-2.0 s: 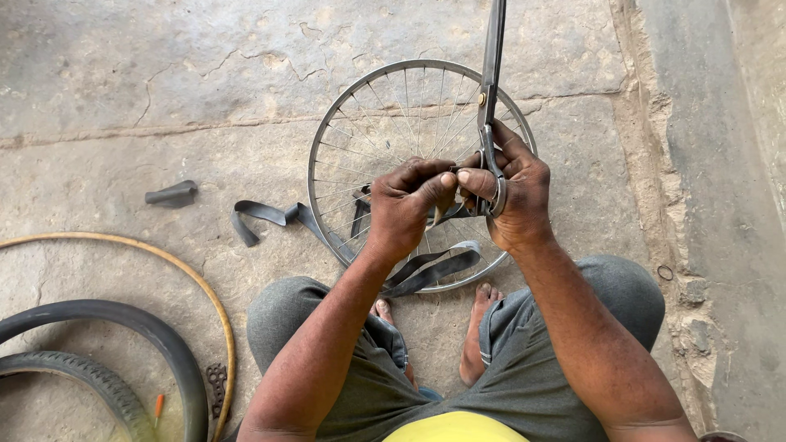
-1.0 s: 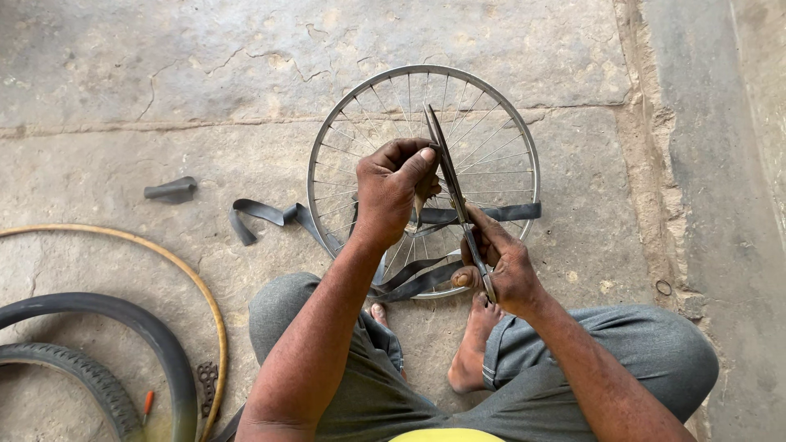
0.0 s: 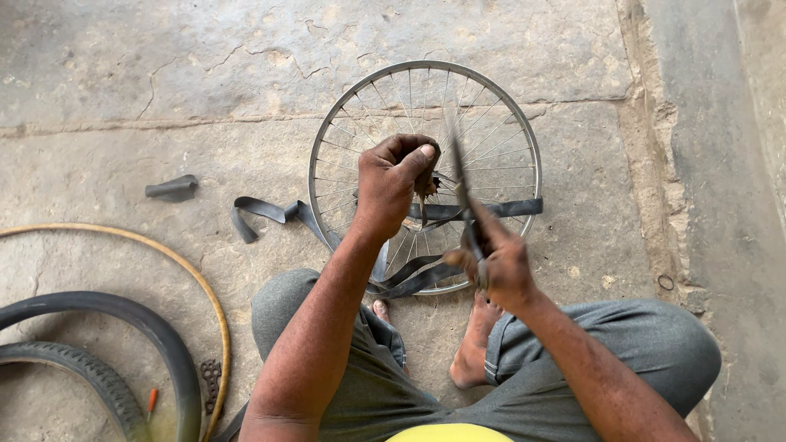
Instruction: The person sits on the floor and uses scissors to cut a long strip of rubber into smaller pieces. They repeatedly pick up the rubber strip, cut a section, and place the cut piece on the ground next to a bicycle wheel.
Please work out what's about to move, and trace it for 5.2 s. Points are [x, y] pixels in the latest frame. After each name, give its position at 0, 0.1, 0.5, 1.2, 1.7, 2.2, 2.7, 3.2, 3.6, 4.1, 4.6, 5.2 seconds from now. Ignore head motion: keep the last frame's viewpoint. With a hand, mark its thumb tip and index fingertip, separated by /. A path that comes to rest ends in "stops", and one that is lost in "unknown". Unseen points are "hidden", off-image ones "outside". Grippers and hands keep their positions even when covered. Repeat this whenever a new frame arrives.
large metal scissors: [464, 199] [491, 168] [528, 137] [519, 124] [457, 193] [452, 193] [450, 192] [518, 147] [521, 144] [525, 139] [539, 147] [553, 143]
long narrow rubber strip: [425, 187] [443, 185] [487, 197] [479, 181] [435, 174] [435, 173] [432, 176] [444, 193] [452, 196] [405, 186] [416, 181] [420, 181]
left hand: [428, 150]/[434, 148] [441, 162]/[447, 160] [486, 203]/[490, 191] [469, 191]/[470, 180] [426, 161]/[431, 151] [428, 161]/[434, 155] [426, 160]/[432, 153] [444, 175]/[450, 169] [436, 178]/[445, 177] [356, 183]/[360, 179] [398, 198]/[395, 186] [402, 178]/[400, 175]
right hand: [452, 260]/[468, 193] [470, 234]/[489, 177] [496, 209]/[521, 150] [491, 206]/[508, 139] [467, 274]/[466, 188] [457, 276]/[460, 190] [452, 274]/[457, 193] [481, 213]/[512, 159] [483, 211]/[521, 155] [494, 198]/[521, 145] [509, 201]/[533, 157] [519, 198]/[546, 154]

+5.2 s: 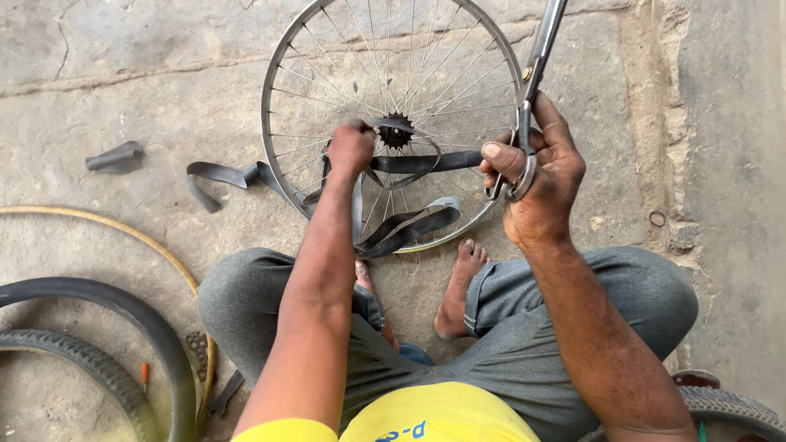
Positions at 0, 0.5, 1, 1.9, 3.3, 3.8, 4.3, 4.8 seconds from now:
large metal scissors: [532, 76] [536, 40] [477, 7] [405, 35] [487, 90] [479, 75] [471, 58] [488, 45]
long narrow rubber strip: [391, 125] [70, 87] [319, 101] [323, 127] [456, 157] [503, 103] [443, 168] [425, 143]
left hand: [369, 123]/[368, 119] outside [307, 90]/[299, 84] [211, 114]/[219, 96] [455, 194]/[456, 149] [304, 161]/[302, 170] [424, 191]/[436, 168] [380, 169]/[385, 170]
right hand: [491, 149]/[524, 89] [482, 107]/[535, 25] [424, 137]/[478, 12] [438, 165]/[425, 53] [479, 115]/[483, 51] [781, 7]/[745, 21] [460, 149]/[467, 43] [462, 122]/[481, 35]

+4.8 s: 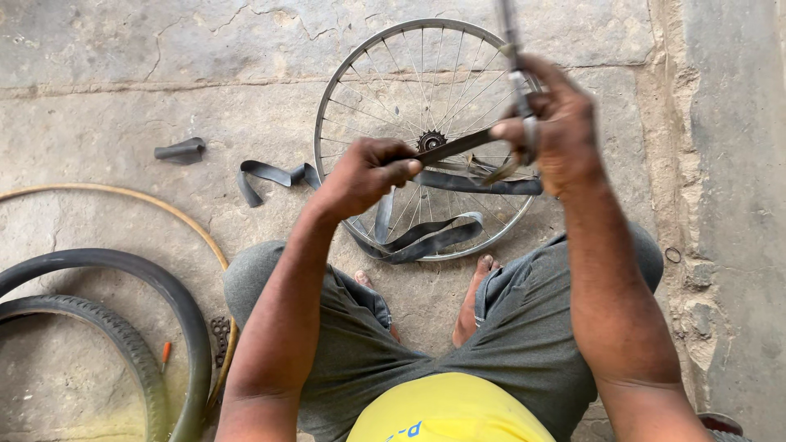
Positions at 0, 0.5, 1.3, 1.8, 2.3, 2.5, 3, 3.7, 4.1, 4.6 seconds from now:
large metal scissors: [516, 68] [513, 64] [432, 115] [489, 63] [470, 74] [458, 79] [456, 79] [459, 77] stops
long narrow rubber strip: [457, 146] [470, 167] [393, 138] [429, 143] [435, 170] [440, 167] [439, 171] stops
left hand: [415, 166]/[419, 170] [427, 156]/[436, 171] [373, 112]/[383, 99] [421, 139]/[427, 137] [424, 145]/[427, 143] [431, 156]/[436, 151] [432, 153]/[434, 142] [439, 149]/[441, 146] [439, 153]/[443, 152] [442, 157]/[444, 156]
right hand: [490, 128]/[510, 61] [494, 123]/[513, 64] [437, 178]/[442, 118] [466, 140]/[490, 72] [456, 136]/[474, 85] [455, 143]/[463, 89] [452, 152]/[462, 90] [451, 155]/[467, 88] stops

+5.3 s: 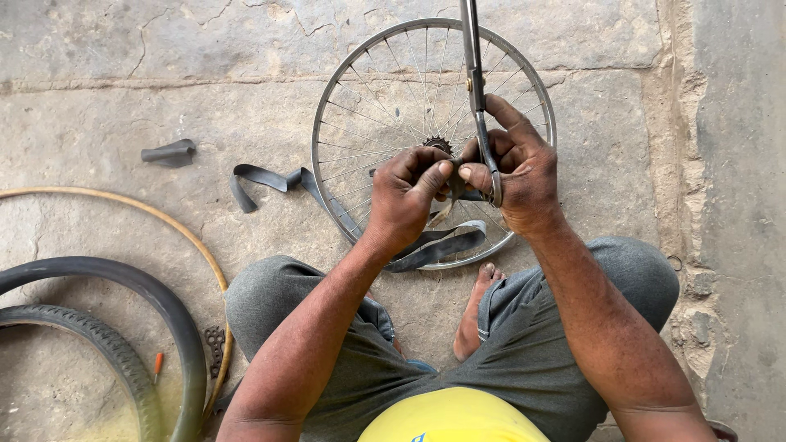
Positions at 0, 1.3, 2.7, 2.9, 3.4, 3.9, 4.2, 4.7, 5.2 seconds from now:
large metal scissors: [475, 86] [486, 111] [442, 110] [422, 151] [417, 148] [413, 159] [522, 94] [575, 180] [609, 234]
long narrow rubber strip: [452, 184] [452, 171] [412, 161] [390, 151] [394, 166] [389, 160] [389, 188] [421, 144] [436, 154]
left hand: [447, 167]/[448, 165] [449, 169]/[451, 169] [406, 133]/[406, 132] [374, 123]/[376, 125] [372, 127]/[377, 130] [365, 125]/[372, 128] [342, 118]/[351, 122] [377, 94]/[417, 109] [434, 112]/[446, 104]
right hand: [464, 171]/[485, 98] [456, 159]/[498, 113] [430, 189]/[461, 116] [426, 228]/[442, 137] [428, 231]/[437, 142] [414, 210]/[428, 143] [517, 122]/[528, 99] [628, 204]/[627, 206] [463, 162]/[454, 141]

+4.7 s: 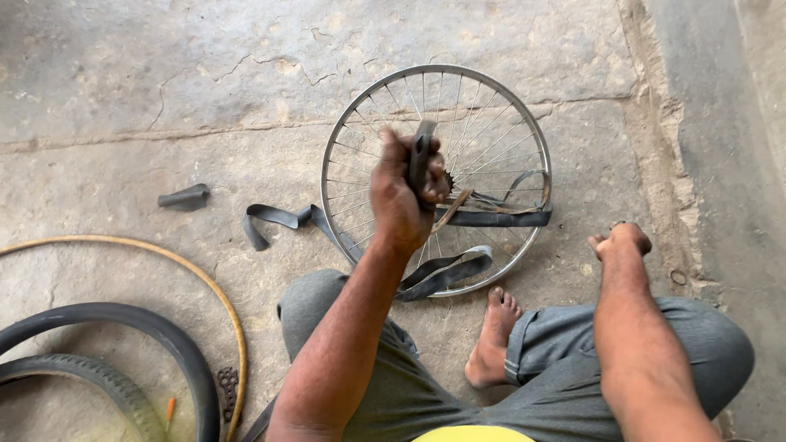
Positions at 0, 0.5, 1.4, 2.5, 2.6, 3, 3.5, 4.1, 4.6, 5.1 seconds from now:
large metal scissors: [571, 200] [614, 255] stops
long narrow rubber strip: [430, 178] [443, 187] [452, 218] [457, 214] [457, 203] [439, 172] [431, 172] [431, 172] [436, 173] [448, 179]
left hand: [389, 136]/[425, 147] [439, 149]/[450, 142] [362, 165]/[356, 153] [370, 213]/[361, 217] [369, 203]/[362, 205] [355, 179]/[351, 180] [350, 184]/[343, 186] [352, 180]/[344, 182] [363, 227]/[354, 232] [231, 315]/[219, 316]
right hand: [625, 224]/[624, 227] [468, 192]/[457, 174] [507, 195]/[495, 192] [545, 208]/[551, 204] [535, 195]/[542, 190] [508, 156]/[519, 152] [494, 160]/[504, 162] [498, 163]/[508, 164] [547, 223]/[548, 225] [689, 261]/[694, 267]

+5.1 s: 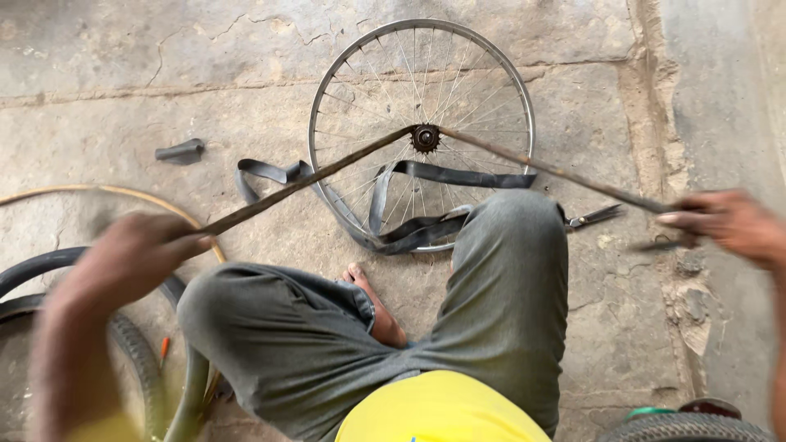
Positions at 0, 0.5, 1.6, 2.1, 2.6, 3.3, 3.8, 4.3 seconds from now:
long narrow rubber strip: [424, 126] [419, 144] [436, 144] [417, 126] [404, 116] [402, 132] [401, 111] [383, 121]
left hand: [209, 242]/[200, 246] [123, 343]/[107, 353] [402, 131]/[405, 109] [396, 124]/[391, 117] [397, 123]/[394, 112] [395, 117]/[392, 115] [390, 114]/[388, 116] [379, 110]/[380, 110]
right hand: [665, 220]/[670, 228] [754, 233]/[751, 236] [489, 132]/[481, 114] [426, 132]/[421, 124] [420, 121]/[413, 115] [410, 119]/[404, 112] [407, 100]/[402, 109] [388, 105]/[389, 95]

